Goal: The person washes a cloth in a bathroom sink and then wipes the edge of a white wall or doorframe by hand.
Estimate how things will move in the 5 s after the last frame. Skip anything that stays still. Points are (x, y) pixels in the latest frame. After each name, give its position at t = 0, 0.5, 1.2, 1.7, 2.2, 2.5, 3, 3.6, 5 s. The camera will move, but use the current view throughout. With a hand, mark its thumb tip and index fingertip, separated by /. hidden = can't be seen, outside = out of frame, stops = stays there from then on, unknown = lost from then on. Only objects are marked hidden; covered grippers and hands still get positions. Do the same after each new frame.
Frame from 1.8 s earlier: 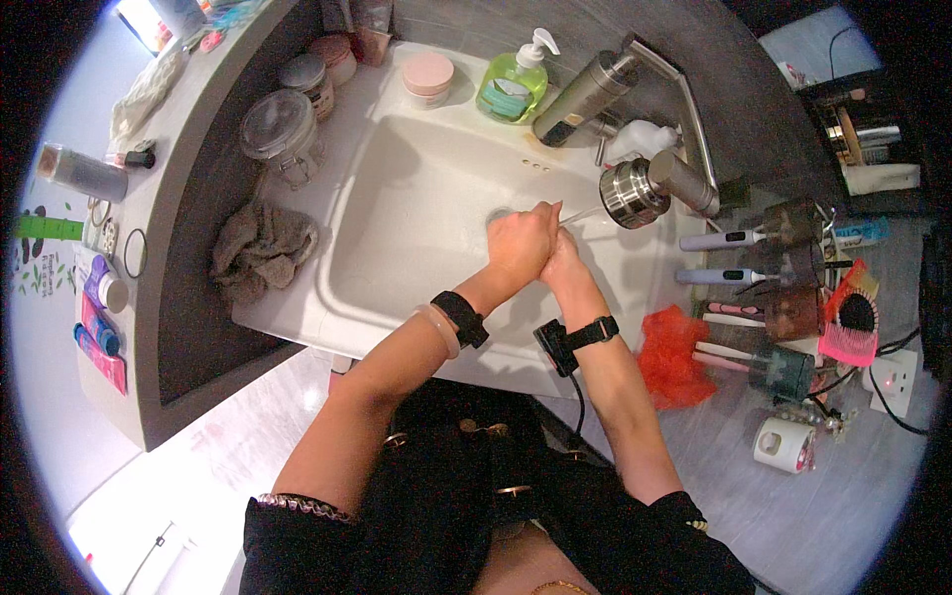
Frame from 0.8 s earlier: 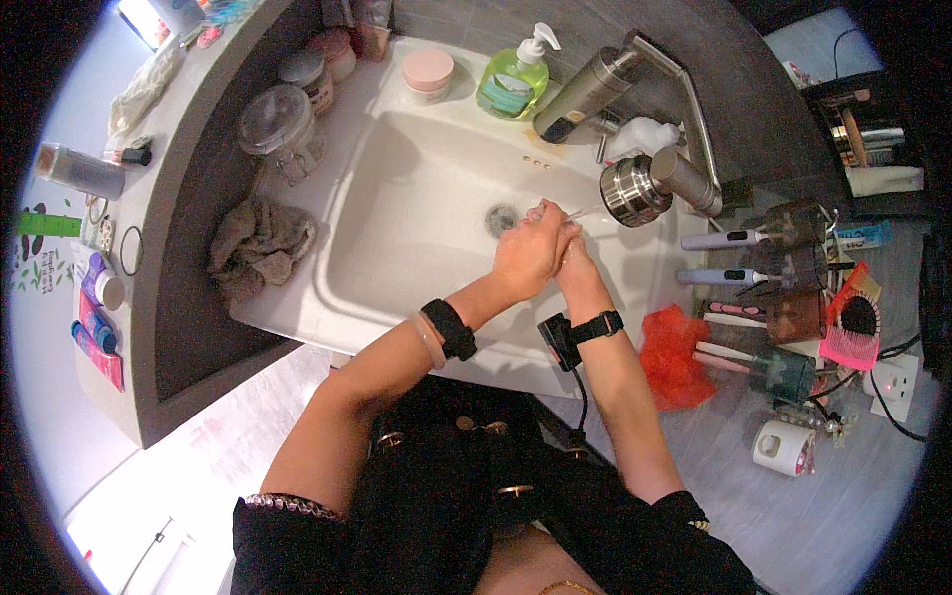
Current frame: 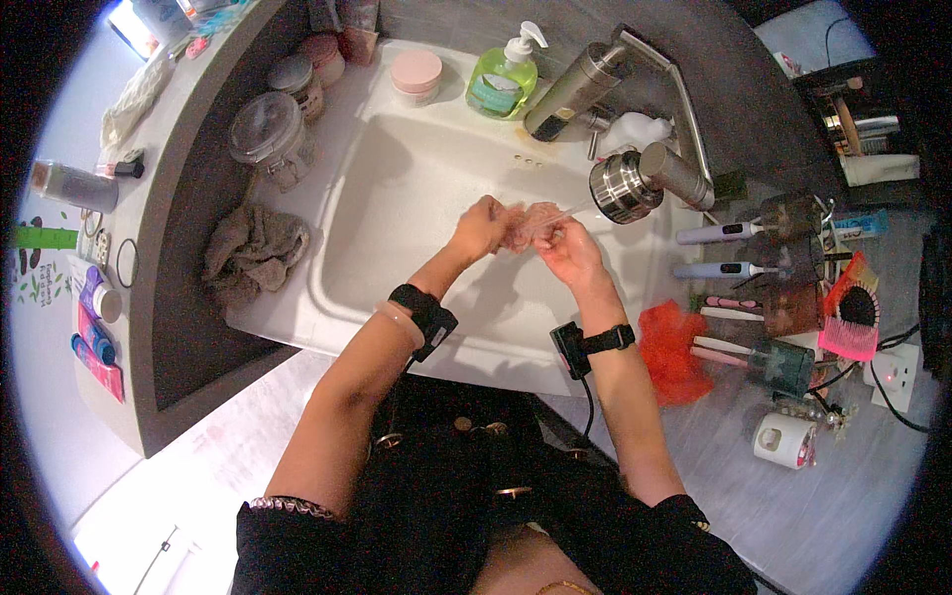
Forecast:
small pink patterned cloth: (530, 226) (541, 220) (531, 241) (511, 233) (531, 220) (526, 212) (514, 237) (497, 223) (532, 230)
left hand: (513, 211)/(501, 217) (543, 223)/(529, 215) (530, 206)/(516, 219) (505, 200)/(507, 198) (548, 218)/(521, 221) (553, 211)/(529, 229) (475, 203)/(469, 224) (555, 223)/(537, 223) (532, 212)/(524, 211)
right hand: (548, 215)/(542, 212) (543, 207)/(530, 209) (538, 206)/(526, 210) (519, 238)/(521, 235) (536, 204)/(522, 209) (533, 200)/(521, 211) (539, 205)/(522, 214) (533, 207)/(510, 204) (541, 204)/(525, 205)

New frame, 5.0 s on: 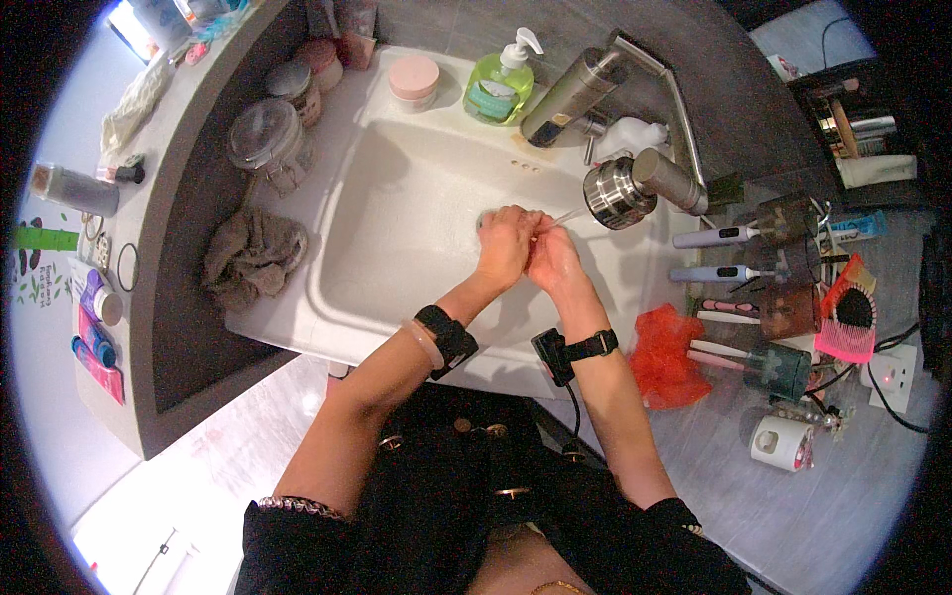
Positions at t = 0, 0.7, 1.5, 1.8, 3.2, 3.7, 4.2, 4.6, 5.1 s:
small pink patterned cloth: (533, 235) (524, 231) (515, 226) (537, 228) hidden (523, 240) stops
left hand: (532, 217)/(525, 216) (552, 231)/(538, 228) (518, 214)/(503, 207) (551, 231)/(525, 230) (558, 224)/(540, 230) (504, 209)/(497, 226) (564, 234)/(544, 229) (515, 212)/(505, 224) (512, 246)/(508, 245)
right hand: (542, 210)/(526, 210) (540, 213)/(524, 221) (541, 223)/(536, 227) (533, 220)/(523, 225) (537, 217)/(524, 222) (542, 213)/(534, 222) (546, 210)/(527, 209) (528, 204)/(517, 216) (544, 223)/(541, 209)

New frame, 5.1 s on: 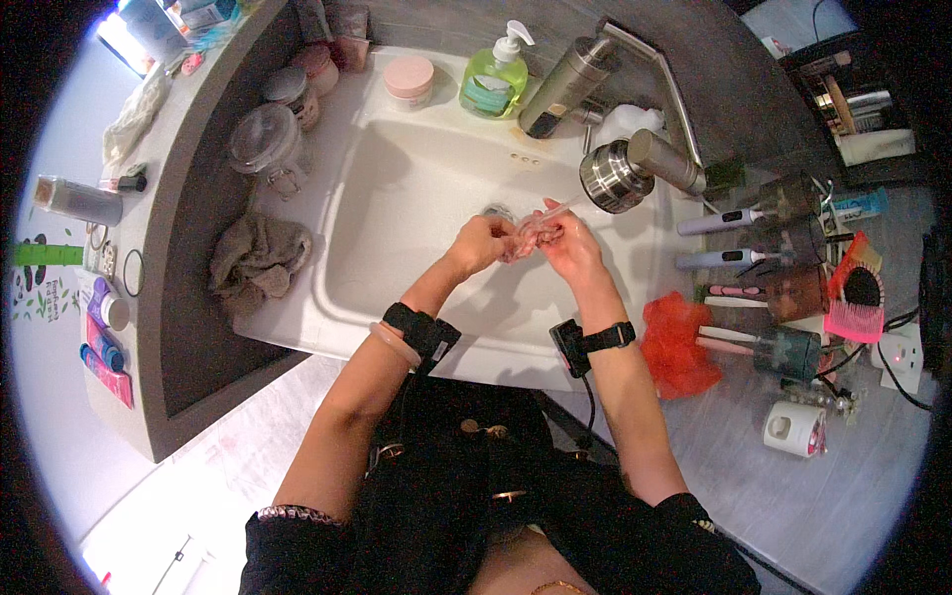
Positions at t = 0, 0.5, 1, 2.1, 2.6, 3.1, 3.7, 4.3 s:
small pink patterned cloth: (530, 235) (528, 239) (527, 242) (520, 206) (532, 208) (521, 224) (538, 224) (536, 204)
left hand: (515, 239)/(512, 238) (548, 213)/(536, 218) (520, 203)/(509, 214) (541, 222)/(532, 218) (550, 211)/(532, 216) (515, 219)/(510, 205) (539, 206)/(528, 216) (540, 197)/(528, 206)
right hand: (547, 215)/(543, 201) (541, 208)/(524, 211) (529, 201)/(516, 218) (537, 199)/(524, 197) (536, 201)/(526, 205) (538, 224)/(521, 223) (540, 203)/(523, 206) (534, 201)/(519, 219)

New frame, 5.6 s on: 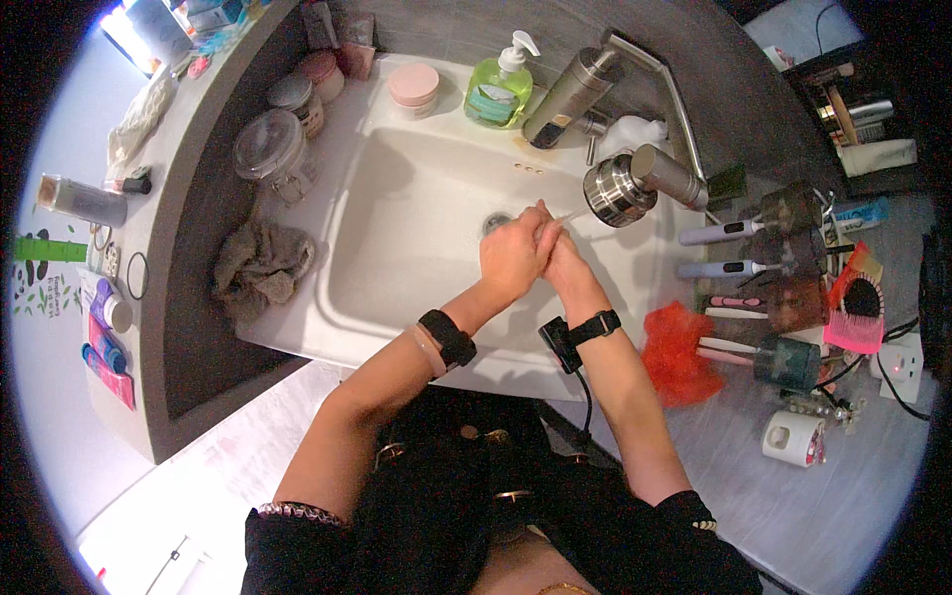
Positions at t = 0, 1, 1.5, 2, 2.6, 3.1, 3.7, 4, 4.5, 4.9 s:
small pink patterned cloth: hidden (538, 235) (529, 240) (521, 246) (537, 238) (541, 223) (495, 235) (531, 236) (536, 241) (545, 216)
left hand: (558, 224)/(539, 223) (523, 236)/(520, 230) (562, 231)/(546, 228) (514, 220)/(506, 225) (516, 207)/(534, 228) (556, 226)/(541, 236) (536, 243)/(533, 232) (525, 261)/(537, 239) (527, 218)/(518, 226) (558, 223)/(543, 221)
right hand: (544, 202)/(527, 211) (554, 216)/(541, 221) (547, 208)/(532, 215) (538, 211)/(525, 236) (556, 212)/(542, 219) (541, 212)/(526, 217) (540, 209)/(529, 217) (541, 229)/(537, 228) (542, 212)/(534, 217) (545, 208)/(535, 212)

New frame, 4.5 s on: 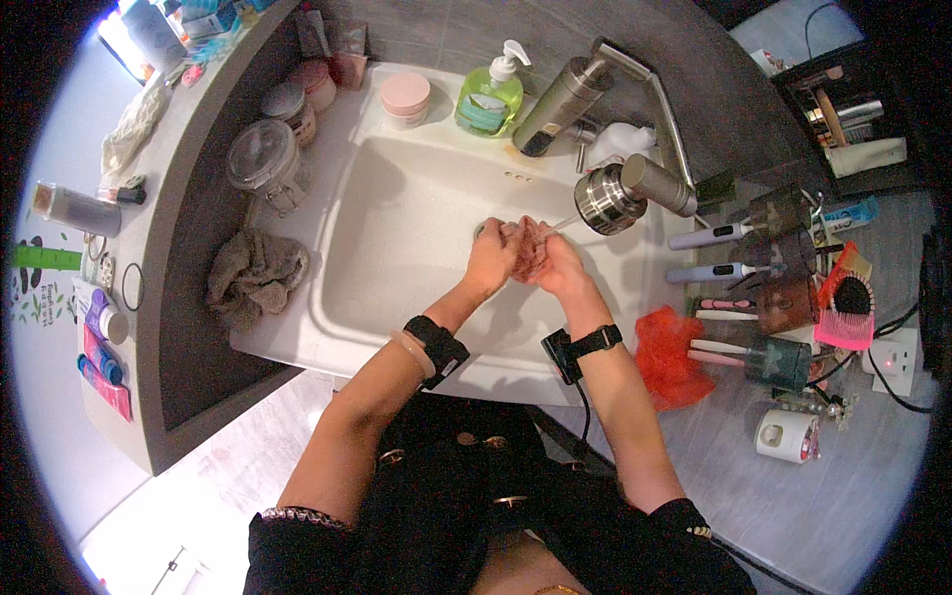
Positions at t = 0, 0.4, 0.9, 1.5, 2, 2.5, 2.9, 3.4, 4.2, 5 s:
small pink patterned cloth: (528, 248) (536, 224) (531, 224) (528, 243) (525, 259) (529, 257) (517, 241) (536, 235) (532, 250) (526, 233)
left hand: (519, 226)/(510, 234) (549, 231)/(534, 229) (534, 221)/(527, 228) (556, 233)/(546, 233) (507, 211)/(502, 222) (518, 269)/(512, 252) (516, 237)/(501, 228) (552, 240)/(532, 222) (515, 242)/(504, 229) (506, 219)/(497, 219)

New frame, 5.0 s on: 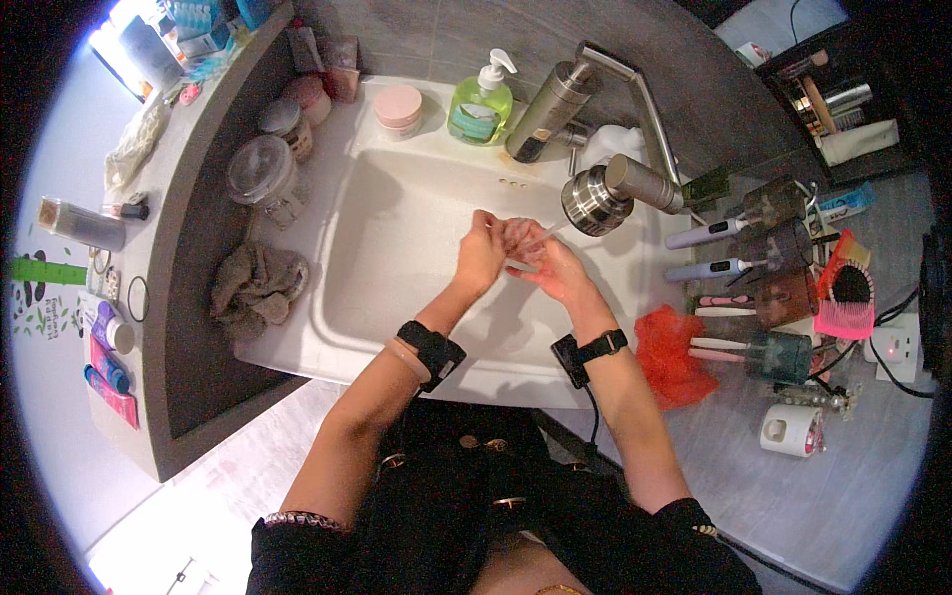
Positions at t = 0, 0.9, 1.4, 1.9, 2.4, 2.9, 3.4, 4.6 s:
small pink patterned cloth: (521, 238) (518, 249) (516, 244) (517, 246) (522, 238) (535, 246) (545, 254) (513, 251)
left hand: (500, 225)/(492, 226) (505, 223)/(497, 236) (519, 252)/(523, 248) (504, 219)/(514, 232) (532, 225)/(521, 237) (535, 226)/(523, 226) (541, 234)/(525, 218) (506, 231)/(495, 245)
right hand: (530, 235)/(521, 236) (527, 223)/(512, 232) (521, 223)/(504, 233) (531, 224)/(514, 234) (523, 221)/(504, 227) (537, 222)/(525, 230) (553, 233)/(546, 237) (529, 221)/(522, 232)

